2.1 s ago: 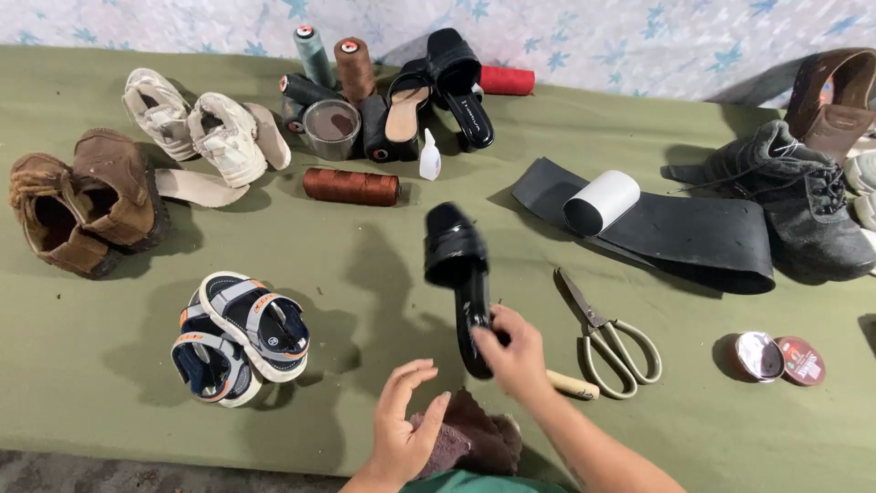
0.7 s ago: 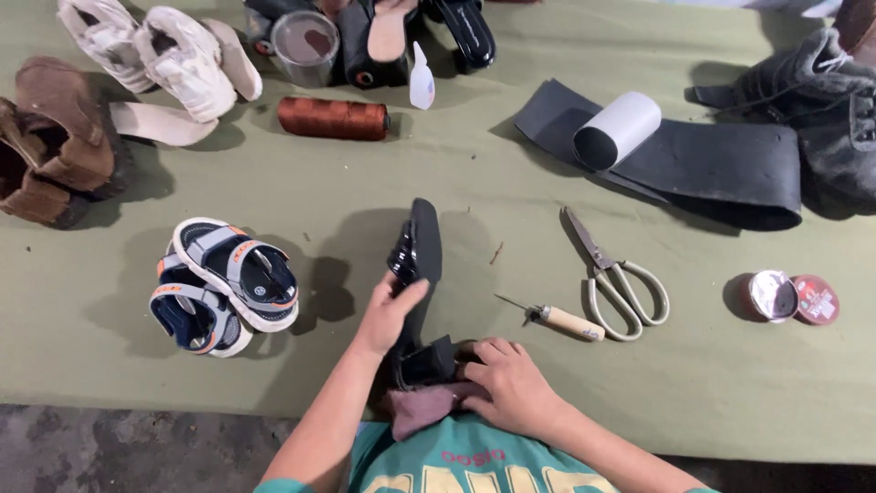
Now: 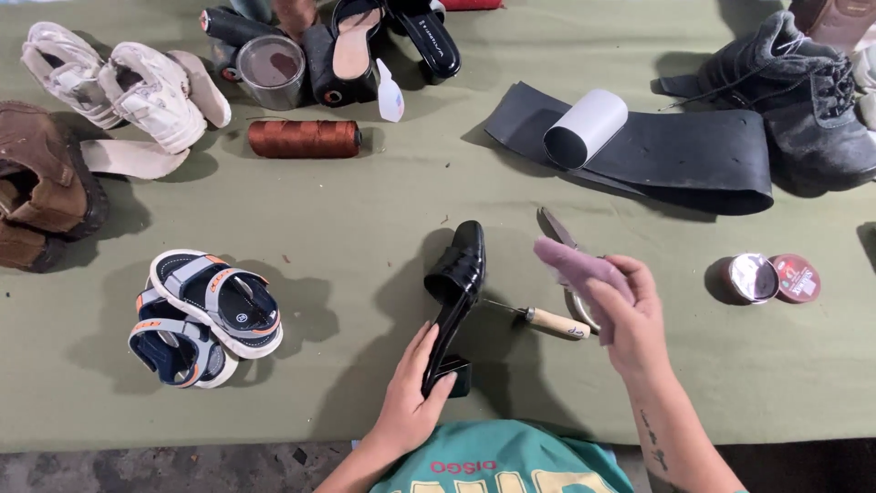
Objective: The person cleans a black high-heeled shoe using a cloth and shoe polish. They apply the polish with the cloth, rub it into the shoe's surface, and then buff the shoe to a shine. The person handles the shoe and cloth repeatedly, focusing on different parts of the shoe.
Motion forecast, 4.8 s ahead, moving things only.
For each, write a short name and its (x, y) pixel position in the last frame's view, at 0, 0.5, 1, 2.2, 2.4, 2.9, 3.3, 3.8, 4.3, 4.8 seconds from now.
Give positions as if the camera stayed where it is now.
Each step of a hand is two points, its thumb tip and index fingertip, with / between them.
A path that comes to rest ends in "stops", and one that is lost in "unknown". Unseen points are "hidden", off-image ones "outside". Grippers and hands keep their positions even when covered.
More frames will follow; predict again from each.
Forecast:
black high-heeled mule shoe: (453, 304) (433, 300) stops
pink and grey cloth: (586, 274) (509, 307) (433, 325) (494, 340) (501, 345) (501, 335) (495, 344) (495, 343) (471, 328) (512, 351)
left hand: (450, 375)/(435, 327) (480, 388)/(463, 324) (444, 324)/(402, 343) (497, 409)/(470, 288) (438, 329)/(457, 308) (477, 336)/(476, 299) (466, 313)/(474, 301) (475, 335)/(476, 314) (475, 294)/(463, 304) (503, 317)/(491, 331)
right hand: (595, 285)/(608, 265) (541, 296)/(507, 290) (515, 352)/(505, 332) (515, 316)/(508, 309) (522, 319)/(516, 319) (517, 317)/(512, 317) (500, 333)/(498, 328) (515, 319)/(505, 322) (452, 404)/(494, 311) (481, 353)/(517, 339)

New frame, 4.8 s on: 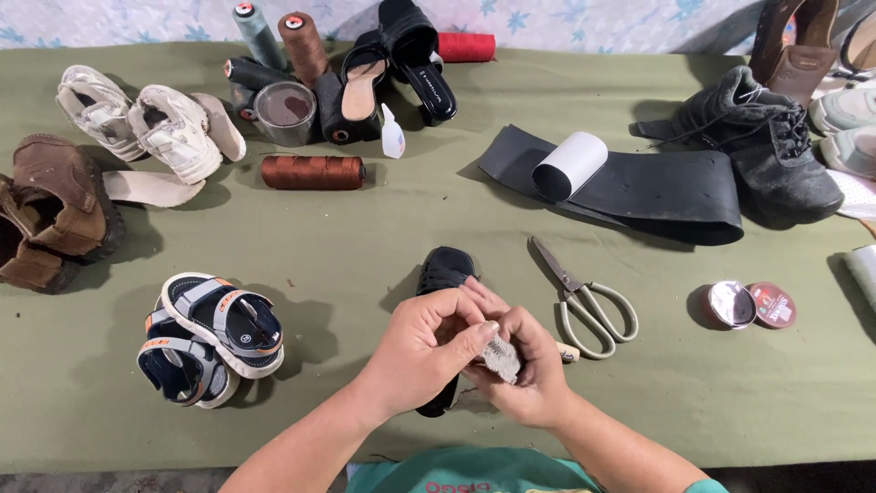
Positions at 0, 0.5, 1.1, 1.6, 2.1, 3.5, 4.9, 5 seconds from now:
pink and grey cloth: (498, 356) (480, 317) (474, 365) (512, 394) (524, 420) (728, 367) (702, 376) (700, 376)
open shoe polish tin with foil: (728, 304) (728, 304) (728, 304) (728, 304) (728, 304) (730, 300) (701, 307) (701, 309)
left hand: (491, 328)/(481, 341) (461, 302)/(445, 326) (464, 301)/(451, 320) (484, 321)/(480, 304) (477, 332)/(485, 327) (456, 356)/(455, 361) (652, 333)/(669, 296) (677, 338)/(692, 285)
right hand: (471, 362)/(504, 350) (479, 343)/(483, 328) (484, 352)/(489, 350) (498, 316)/(501, 337) (496, 362)/(466, 354) (757, 322)/(741, 306) (713, 333)/(702, 320) (715, 328)/(710, 314)

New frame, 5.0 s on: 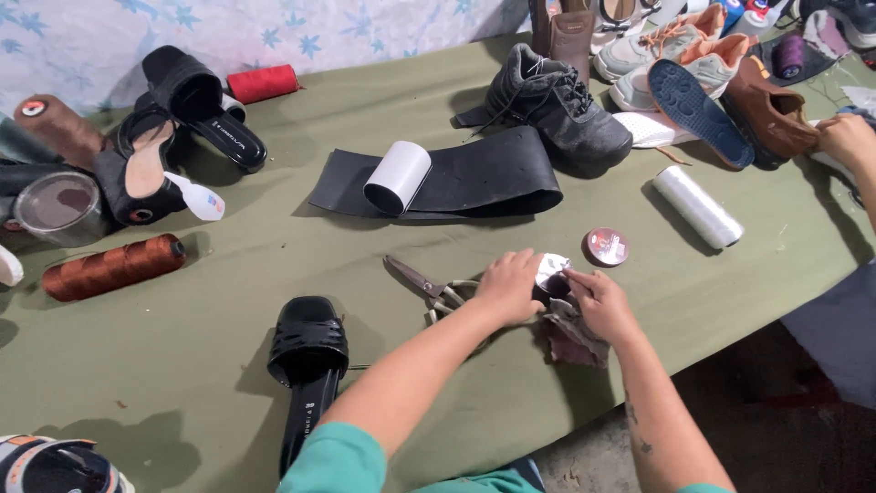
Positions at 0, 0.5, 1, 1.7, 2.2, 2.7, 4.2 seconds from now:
black high-heeled mule shoe: (309, 383) (309, 383) (309, 383) (309, 383) (313, 373) (307, 394) (274, 434)
pink and grey cloth: (575, 333) (558, 334) (560, 342) (510, 366) (396, 400) (441, 388) (343, 402)
left hand: (542, 309)/(540, 256) (550, 298)/(553, 244) (544, 299)/(548, 243) (356, 338)/(354, 343) (355, 404)/(321, 353) (326, 352)/(329, 359) (277, 367)/(288, 412)
right hand: (572, 286)/(566, 274) (573, 295)/(569, 282) (557, 297)/(551, 290) (507, 297)/(489, 289) (377, 337)/(358, 331) (431, 329)/(410, 316) (316, 380)/(303, 367)

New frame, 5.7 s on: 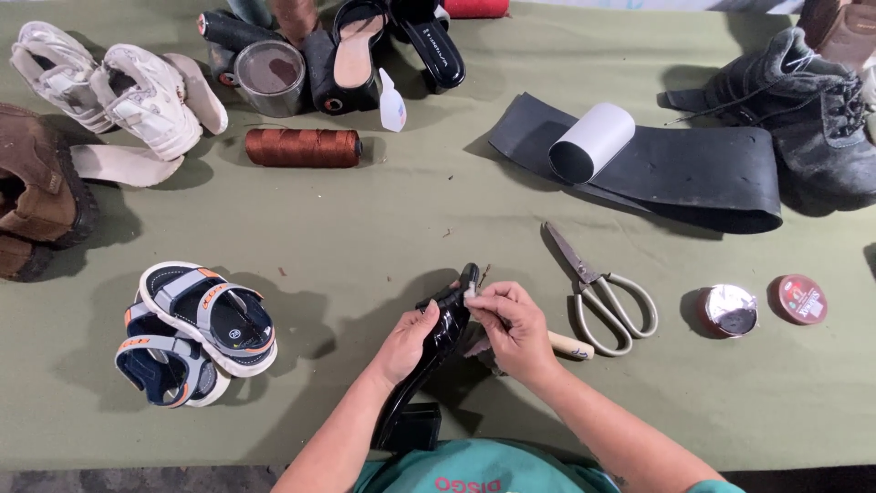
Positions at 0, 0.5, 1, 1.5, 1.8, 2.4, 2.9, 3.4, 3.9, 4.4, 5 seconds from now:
black high-heeled mule shoe: (427, 353) (427, 357) (426, 357) (427, 356) (431, 355) (434, 356) (442, 351) (445, 358) (447, 357) (430, 352) (446, 335)
pink and grey cloth: (479, 333) (449, 354) (465, 308) (486, 333) (485, 324) (492, 336) (490, 317) (473, 302) (479, 303) (511, 396) (525, 356)
wooden-handled awl: (565, 345) (565, 345) (565, 345) (565, 345) (565, 345) (565, 345) (565, 345) (572, 340) (564, 309) (565, 296) (565, 296)
left hand: (442, 308)/(433, 356) (434, 300)/(459, 326) (442, 304)/(468, 326) (435, 290)/(456, 342) (470, 313)/(468, 329) (474, 317)/(470, 325) (470, 351)/(459, 365) (486, 363)/(461, 356) (479, 366)/(458, 360) (431, 414)/(434, 378) (436, 381)/(470, 368)
right hand: (474, 309)/(468, 304) (450, 355)/(443, 348) (463, 308)/(462, 313) (483, 292)/(475, 288) (485, 290)/(473, 284) (480, 272)/(474, 273) (484, 287)/(473, 280) (469, 299)/(470, 306) (477, 303)/(471, 306) (518, 320)/(498, 320) (527, 312)/(519, 298)

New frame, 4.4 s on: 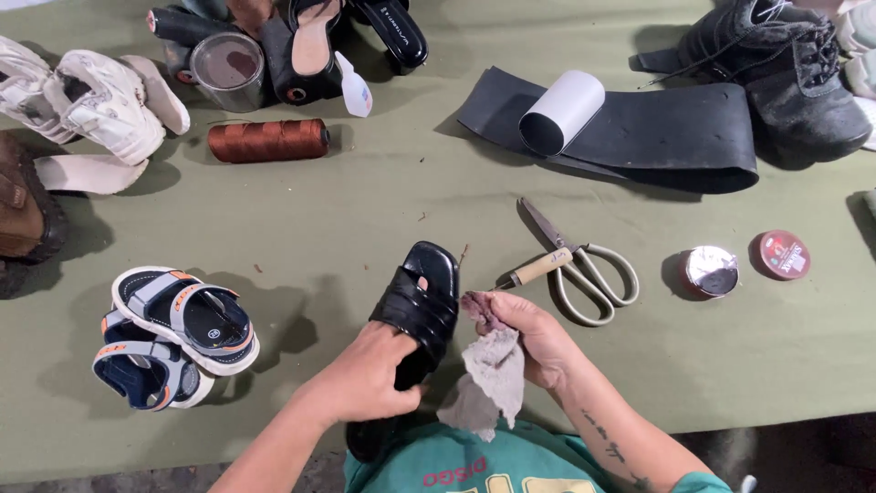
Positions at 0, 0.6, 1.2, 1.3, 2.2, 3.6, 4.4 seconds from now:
black high-heeled mule shoe: (408, 336) (426, 318) (412, 330) (414, 328) (407, 337) (397, 339) (406, 338)
pink and grey cloth: (489, 373) (503, 333) (477, 317) (482, 301) (503, 339) (433, 304) (603, 335)
left hand: (411, 397)/(413, 361) (419, 365)/(452, 349) (433, 374)/(433, 333) (433, 373)/(431, 333) (472, 375)/(440, 335) (391, 285)/(458, 283) (406, 288)/(452, 280)
right hand: (492, 297)/(472, 299) (503, 288)/(494, 275) (470, 340)/(463, 308) (462, 332)/(470, 285) (525, 339)/(498, 319) (439, 326)/(431, 311) (589, 322)/(598, 286)

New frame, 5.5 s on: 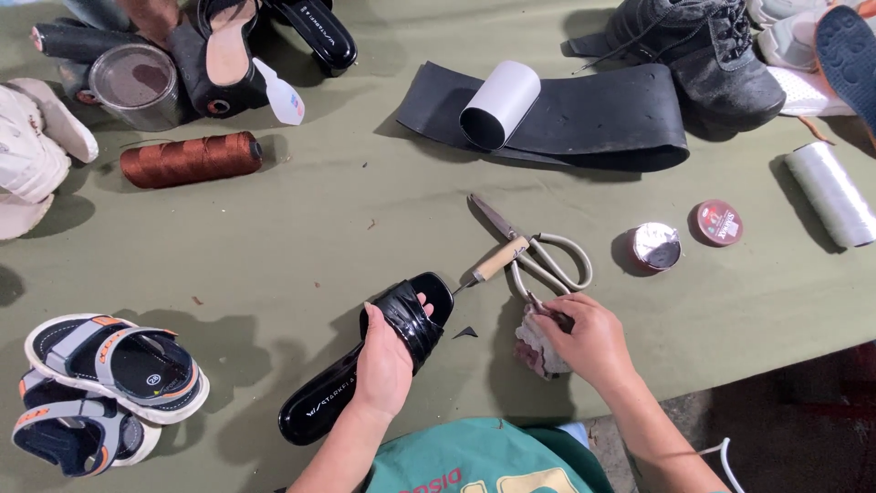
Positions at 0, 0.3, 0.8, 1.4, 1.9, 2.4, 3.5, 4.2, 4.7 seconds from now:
pink and grey cloth: (541, 342) (542, 351) (626, 323) (652, 303) (648, 305) (639, 303) (513, 332) (508, 321) (576, 305)
right hand: (538, 317)/(545, 309) (550, 324)/(543, 318) (672, 268)/(670, 263) (677, 267)/(674, 260) (663, 267)/(662, 260) (643, 272)/(647, 263) (494, 294)/(508, 297) (485, 356)/(470, 360) (617, 279)/(617, 286)

